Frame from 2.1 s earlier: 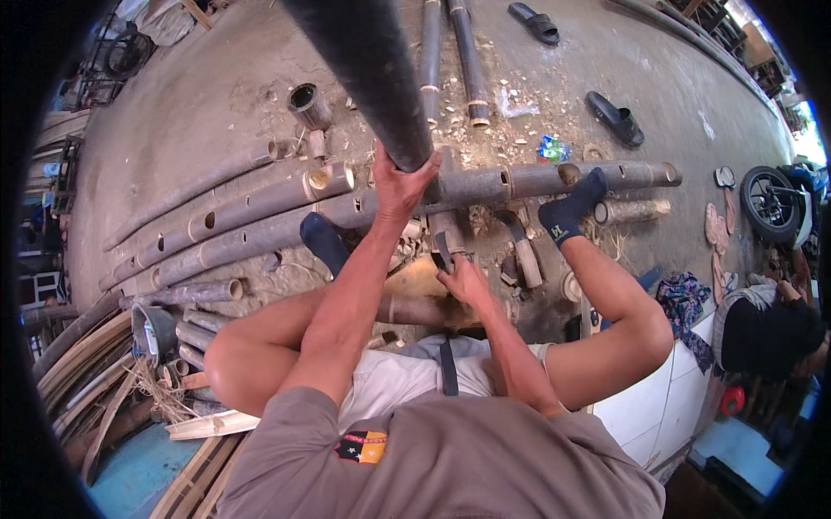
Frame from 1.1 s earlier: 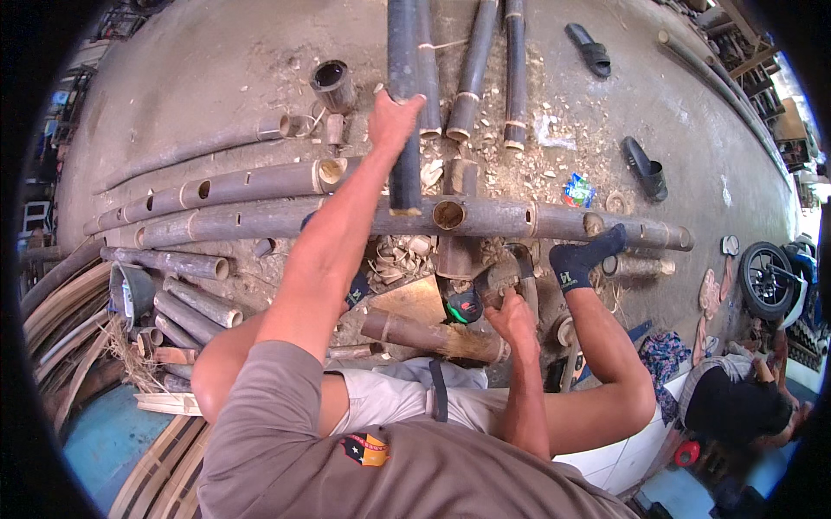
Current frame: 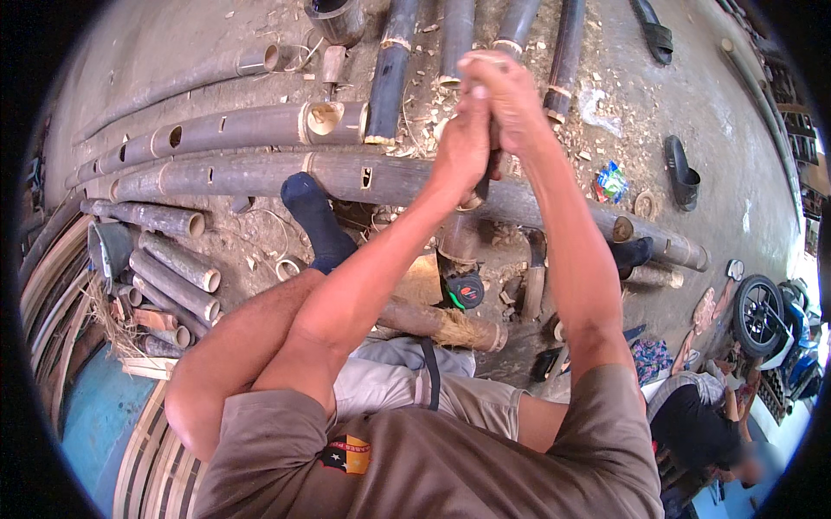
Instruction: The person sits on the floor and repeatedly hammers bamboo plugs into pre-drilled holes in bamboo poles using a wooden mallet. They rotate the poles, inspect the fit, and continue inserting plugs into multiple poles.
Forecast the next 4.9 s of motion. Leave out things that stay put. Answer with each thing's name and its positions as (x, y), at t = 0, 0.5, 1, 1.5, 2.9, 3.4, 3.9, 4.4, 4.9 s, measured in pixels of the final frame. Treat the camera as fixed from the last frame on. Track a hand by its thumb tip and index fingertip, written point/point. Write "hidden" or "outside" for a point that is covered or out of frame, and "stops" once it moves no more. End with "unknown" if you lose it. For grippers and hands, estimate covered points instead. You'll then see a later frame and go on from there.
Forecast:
curved carving knife with brown handle: (486, 149) (472, 140) (525, 178) (543, 170) (459, 148) (472, 155) (514, 220) (474, 153) (520, 167)
left hand: (474, 86)/(500, 141) (446, 110)/(481, 142) (545, 150)/(524, 186) (528, 148)/(507, 173) (436, 134)/(448, 153) (444, 108)/(478, 143) (544, 198)/(506, 216) (466, 118)/(465, 150) (486, 131)/(494, 182)
right hand: (464, 64)/(466, 59) (415, 97)/(420, 98) (542, 116)/(540, 114) (551, 127)/(556, 126) (405, 96)/(404, 98) (423, 92)/(439, 91) (567, 185)/(571, 189) (451, 77)/(448, 83) (496, 98)/(507, 82)

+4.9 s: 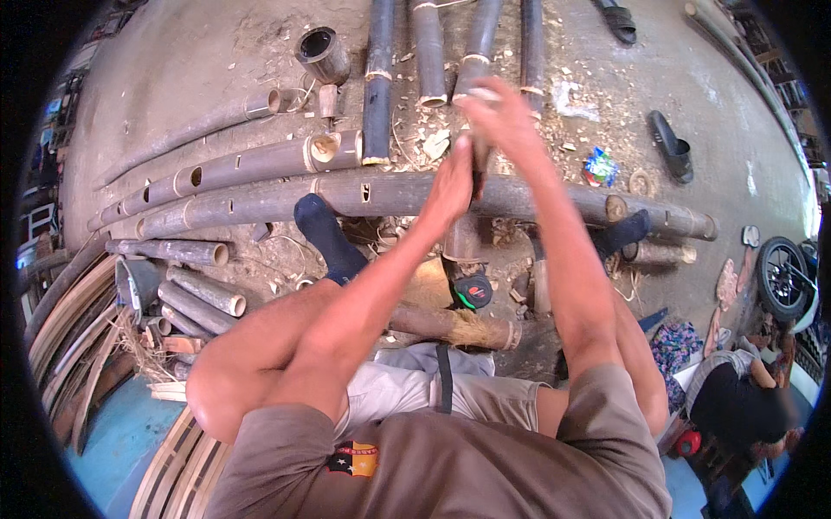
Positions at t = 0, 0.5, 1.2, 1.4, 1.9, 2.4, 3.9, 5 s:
short black bamboo tube: (379, 78) (379, 78) (379, 78) (379, 78) (374, 44) (376, 36) (546, 47) (645, 5)
curved carving knife with brown handle: (479, 149) (459, 244) (480, 229) (489, 208) (433, 243) (467, 279) (500, 287) (500, 287)
left hand: (460, 134)/(480, 181) (467, 182)/(457, 151) (481, 208)/(450, 172) (481, 199)/(450, 170) (403, 128)/(384, 98) (419, 82)/(399, 84) (533, 183)/(499, 130) (522, 199)/(499, 139)
right hand: (465, 104)/(476, 89) (440, 253)/(453, 236) (469, 245)/(477, 235) (490, 226)/(494, 209) (432, 212)/(431, 217) (469, 282)/(485, 272) (606, 209)/(632, 184) (568, 61)/outside

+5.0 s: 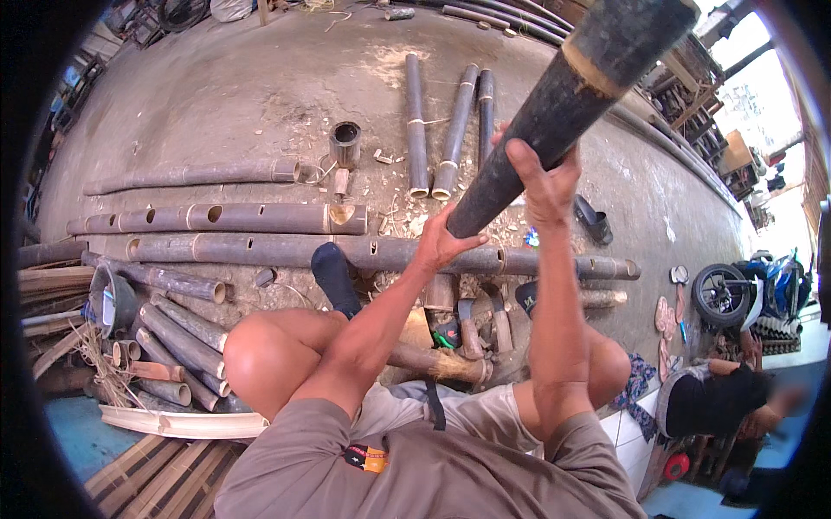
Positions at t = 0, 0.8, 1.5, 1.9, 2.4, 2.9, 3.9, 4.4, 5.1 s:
short black bamboo tube: (552, 117) (453, 167) (443, 134) stops
left hand: (485, 240)/(469, 208) (458, 197)/(460, 213) (412, 213)/(411, 219) (459, 207)/(459, 212) (390, 234)/(396, 204) (261, 327)/(266, 291) (290, 275)/(280, 238) (265, 276)/(273, 238) (372, 280)/(381, 240)
right hand: (511, 142)/(536, 114) (429, 302)/(437, 294) (431, 213)/(443, 200) (393, 352)/(391, 329) (390, 331)/(395, 310) (370, 348)/(371, 321) (416, 313)/(429, 302) (419, 315)/(449, 297) (417, 311)/(440, 285)

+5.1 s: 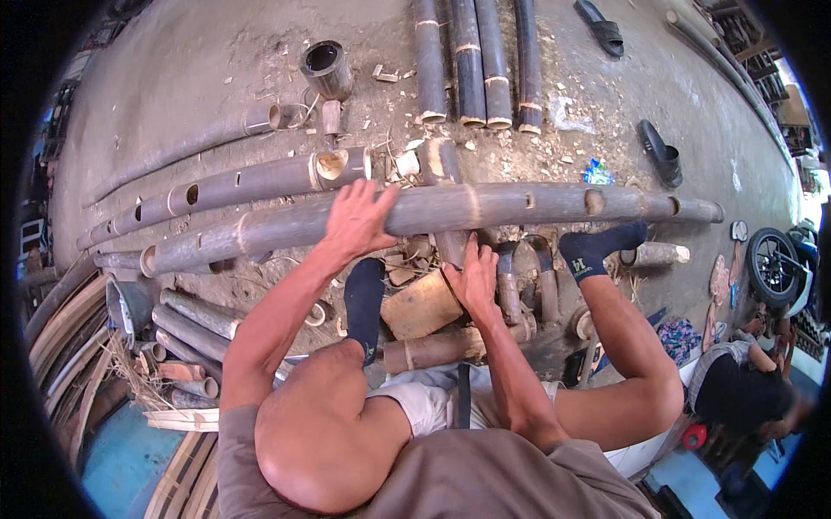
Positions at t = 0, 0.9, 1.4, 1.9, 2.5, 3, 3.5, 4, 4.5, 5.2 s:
long bamboo pole with holes: (415, 209) (426, 197) (423, 204) (428, 210) (414, 211) (450, 210) (424, 210) (410, 215) (427, 218) (448, 217)
left hand: (387, 239)/(393, 188) (390, 226)/(399, 175) (377, 231)/(391, 179) (386, 242)/(396, 185) (365, 240)/(351, 190) (356, 238)/(358, 188) (359, 237)/(357, 187) (362, 237)/(356, 188) (349, 259)/(331, 217) (413, 205)/(401, 182)
right hand: (448, 268)/(477, 235) (506, 185)/(516, 175) (489, 191)/(492, 179) (494, 196)/(495, 183) (494, 196)/(496, 182) (473, 234)/(487, 182) (477, 232)/(488, 184) (478, 231)/(488, 184) (470, 224)/(485, 176) (465, 211)/(486, 172)

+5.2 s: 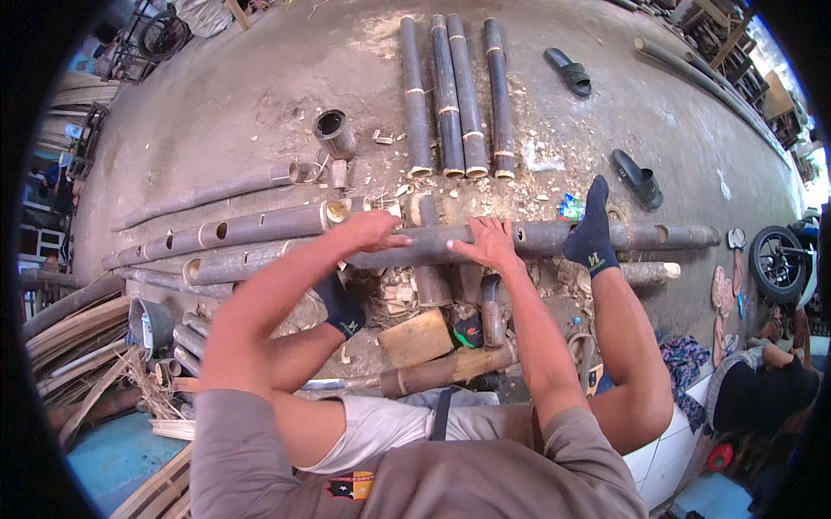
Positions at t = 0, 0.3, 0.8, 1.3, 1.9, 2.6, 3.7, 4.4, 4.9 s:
short grey bamboo tube: (466, 95) (466, 91) (457, 100) (437, 143) (355, 141) (442, 155) (461, 153) (386, 153) (386, 156)
curved carving knife with brown handle: (492, 313) (492, 313) (492, 313) (492, 313) (491, 306) (479, 297) (449, 284) (488, 308) (488, 298)
left hand: (406, 244)/(397, 227) (426, 234)/(415, 228) (426, 235)/(416, 231) (409, 207)/(409, 218) (387, 160)/(380, 153) (471, 186)/(448, 165) (481, 187)/(454, 165) (402, 164)/(378, 169) (420, 184)/(411, 162)
right hand: (452, 250)/(471, 216) (472, 162)/(488, 168) (447, 163)/(455, 165) (427, 247)/(433, 238) (477, 309)/(497, 297) (477, 292)/(477, 296) (437, 287)/(444, 291) (485, 332)/(498, 308) (497, 315)/(506, 295)

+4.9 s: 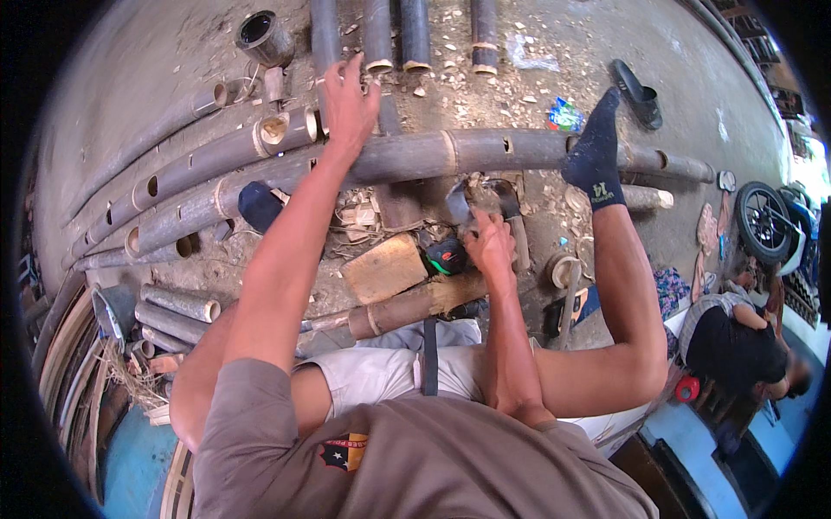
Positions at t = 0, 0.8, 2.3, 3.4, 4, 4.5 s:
curved carving knife with brown handle: (464, 214) hidden (478, 232) stops
curved chisel with pale wooden handle: (515, 231) (501, 243) (253, 14) (519, 157) (514, 152) (513, 152)
frayed brown bamboo mallet: (421, 304) (421, 304) (560, 219) (620, 232) (602, 224) (612, 226)
left hand: (374, 83)/(361, 57) (483, 237)/(501, 205) (289, 13)/(273, 16) (518, 176)/(508, 153) (514, 170)/(501, 148) (514, 170)/(502, 148)
right hand: (474, 232)/(484, 210) (513, 230)/(499, 229) (596, 267)/(533, 233) (579, 292)/(588, 260) (569, 284)/(576, 256) (578, 282)/(586, 252)

